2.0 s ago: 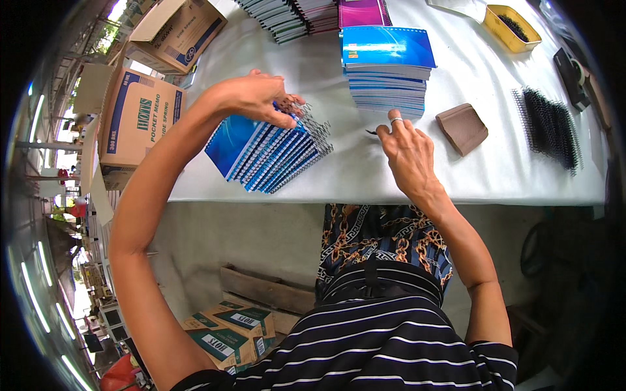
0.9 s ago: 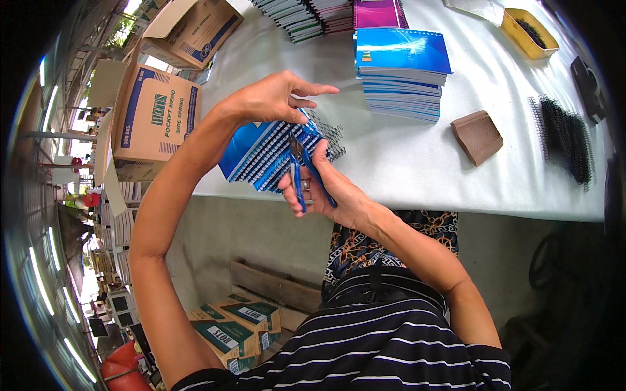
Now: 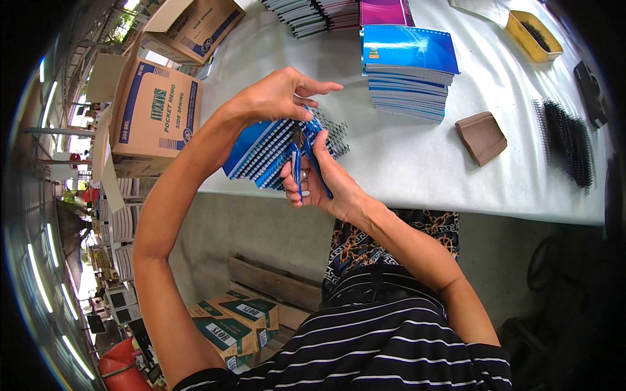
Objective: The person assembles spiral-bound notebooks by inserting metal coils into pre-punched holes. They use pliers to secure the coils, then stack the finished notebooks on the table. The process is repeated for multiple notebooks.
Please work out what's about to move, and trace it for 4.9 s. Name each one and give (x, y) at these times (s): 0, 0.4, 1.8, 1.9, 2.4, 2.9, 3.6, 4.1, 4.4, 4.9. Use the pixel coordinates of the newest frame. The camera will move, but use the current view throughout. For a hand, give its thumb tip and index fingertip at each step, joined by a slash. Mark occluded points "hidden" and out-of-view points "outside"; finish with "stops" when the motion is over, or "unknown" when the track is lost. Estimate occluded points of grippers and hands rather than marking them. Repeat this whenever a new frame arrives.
blue-handled pliers: (303, 158) (304, 158) (313, 161) (312, 164) (317, 170) (324, 169) (332, 171) (336, 173) stops
stack of blue spiral-bound notebooks: (268, 152) (268, 152) (271, 149) (271, 149) (274, 149) (280, 148) stops
left hand: (308, 116)/(336, 89) (305, 117)/(334, 88) (314, 122)/(341, 100) (313, 122)/(340, 100) (317, 127)/(349, 103) (322, 133)/(355, 112) (329, 139)/(355, 119) (330, 140)/(350, 127) stops
right hand: (325, 128)/(286, 177) (324, 129)/(287, 179) (335, 133)/(294, 179) (334, 136)/(293, 182) (336, 142)/(300, 190) (344, 143)/(311, 189) (350, 146)/(316, 187) (351, 148)/(319, 188) (353, 149)/(330, 193) (356, 152)/(325, 193)

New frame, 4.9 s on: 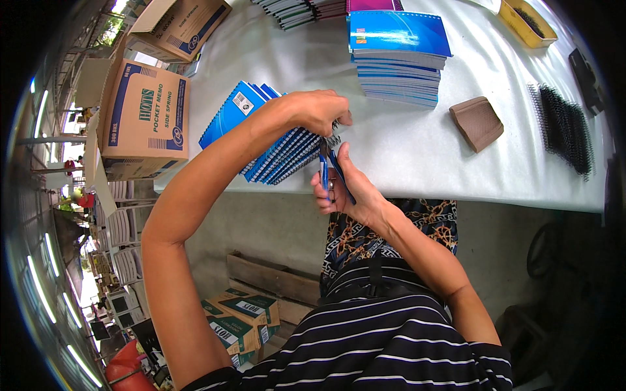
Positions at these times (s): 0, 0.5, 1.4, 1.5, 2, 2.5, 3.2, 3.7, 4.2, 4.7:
blue-handled pliers: (329, 166) (326, 173) (331, 176) (328, 182) (328, 181) (373, 182) (435, 128) stops
stack of blue spiral-bound notebooks: (266, 138) (259, 137) (255, 131) (254, 132) (250, 131) (256, 128) (256, 128) (256, 128) (252, 142) (255, 128)
bunch of black coil offcuts: hidden hidden hidden hidden hidden hidden (329, 140) (372, 143) hidden hidden
left hand: (322, 134)/(344, 118) (324, 134)/(341, 122) (326, 136)/(336, 130) (325, 135)/(335, 129) (325, 136)/(333, 133) (345, 149)/(360, 137) (302, 124)/(293, 84) (264, 192)/(227, 183) (275, 187)/(248, 182) (274, 174)/(252, 164)
right hand: (347, 141)/(317, 185) (344, 146)/(313, 189) (350, 151)/(327, 195) (345, 155)/(317, 198) (346, 154)/(314, 194) (380, 160)/(375, 204) (335, 158)/(336, 117) (366, 139)/(371, 135) unknown

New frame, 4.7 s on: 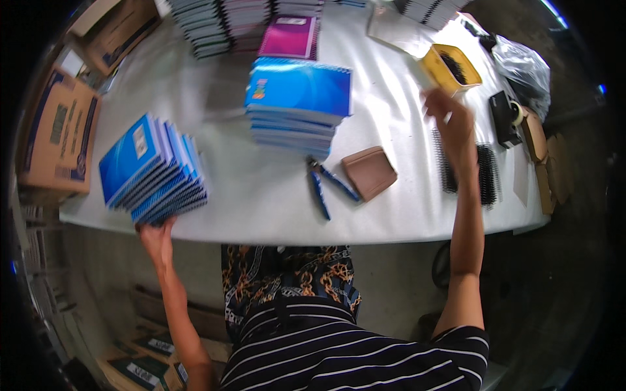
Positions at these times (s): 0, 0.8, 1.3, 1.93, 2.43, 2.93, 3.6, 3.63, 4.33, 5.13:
blue-handled pliers: (326, 182) (296, 192) (250, 197) (202, 180) (193, 187) (210, 192) (203, 177) (203, 177) (196, 181) (202, 168)
stack of blue spiral-bound notebooks: (155, 171) (172, 149) (171, 149) (172, 147) (168, 148) (170, 148) (166, 151) stops
left hand: (172, 214)/(152, 202) (194, 183)/(151, 171) (200, 187)/(146, 175) (203, 187)/(148, 176) (200, 185)/(144, 178) (203, 187)/(146, 178) (204, 181)/(142, 180) (204, 182)/(142, 181) (209, 180)/(146, 188) (207, 179)/(141, 185)
right hand: (430, 105)/(422, 95) (318, 200)/(294, 177) (283, 194)/(260, 174) (237, 179)/(218, 176) (230, 171)/(211, 173) (243, 179)/(237, 175) (246, 167)/(218, 171) (246, 168)/(218, 172) (231, 173)/(218, 170) (245, 157)/(218, 164)

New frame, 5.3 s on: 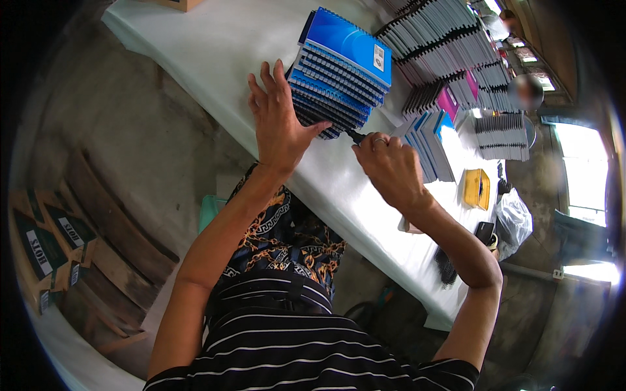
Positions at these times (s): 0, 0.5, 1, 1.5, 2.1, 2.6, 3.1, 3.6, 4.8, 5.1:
blue-handled pliers: (368, 141) (385, 128) (389, 130) (384, 130) (383, 129) (393, 119) (400, 107) (407, 108) (414, 99) (411, 100)
left hand: (339, 128)/(275, 65) (344, 119)/(291, 49) (363, 106)/(342, 35) (378, 55)/(375, 42) (382, 53)/(371, 51) (379, 57)/(379, 48) (379, 57)/(379, 49) (377, 58)/(378, 48) stops
right hand: (371, 154)/(374, 144) (388, 140)/(377, 126) (395, 138)/(387, 125) (390, 143)/(389, 132) (391, 141)/(390, 136) (399, 132)/(398, 127) (410, 115)/(402, 105) (417, 115)/(408, 101) (426, 104)/(418, 92) (418, 111)/(412, 102)

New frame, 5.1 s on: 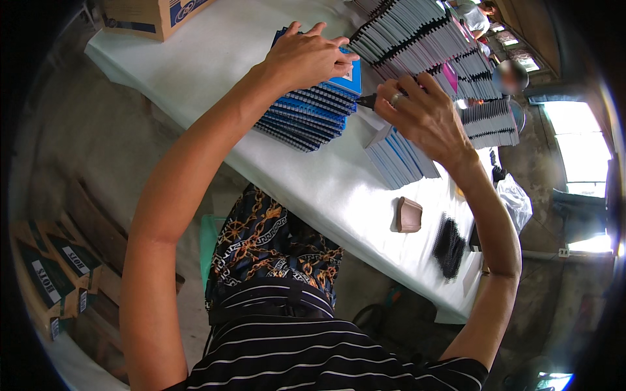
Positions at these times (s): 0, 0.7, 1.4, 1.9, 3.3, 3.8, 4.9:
blue-handled pliers: (381, 102) (360, 199) stops
stack of blue spiral-bound notebooks: (310, 93) (310, 94) (310, 94) (318, 85) (428, 69) (464, 142) (441, 109)
left hand: (344, 69)/(347, 56) outside (218, 72)/(221, 90) (299, 50)/(296, 83) (462, 50)/(407, 58) (486, 127)/(460, 123) (446, 110)/(458, 100)
right hand: (390, 111)/(383, 104) (348, 167)/(366, 138) (408, 62)/(393, 52) (332, 34)/(305, 72) (441, 62)/(401, 70) (459, 137)/(438, 133) (453, 120)/(428, 115)

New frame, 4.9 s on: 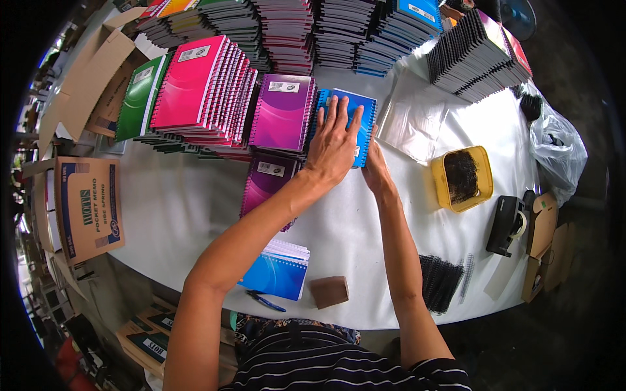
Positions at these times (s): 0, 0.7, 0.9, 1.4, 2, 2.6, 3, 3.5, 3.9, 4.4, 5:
blue-handled pliers: (264, 300) (264, 300) (264, 300) (265, 294) (316, 315) stops
brown pad: (329, 291) (329, 291) (327, 290) (332, 310) (332, 310) (350, 302) (342, 293) (342, 293) (342, 293) (342, 293) (347, 281)
blue unbound punched notebook: (275, 277) (275, 277) (275, 277) (249, 281) (260, 317) (264, 325) (265, 329) (263, 329) (262, 328) (260, 326) (258, 325)
black spiral coil: hidden hidden hidden hidden hidden hidden hidden (342, 297) (309, 317) (314, 319) (305, 322)
left hand: (345, 134)/(358, 102) (201, 224)/(200, 199) (232, 247)/(225, 212) (238, 254)/(238, 224) (257, 297)/(246, 272) (278, 306)/(287, 294) (274, 309)/(289, 298) (279, 309)/(287, 297) (281, 310)/(288, 297) (286, 312)/(294, 301) (280, 318)/(292, 307)
right hand: (379, 125)/(352, 128) (347, 236)/(369, 212) (317, 294)/(319, 276) (277, 306)/(266, 295) (276, 298)/(280, 291) (348, 284)/(360, 284) (411, 239)/(420, 238) (338, 295)/(336, 290) (292, 315)/(292, 311) (293, 314)/(296, 312) (352, 281)/(356, 262)

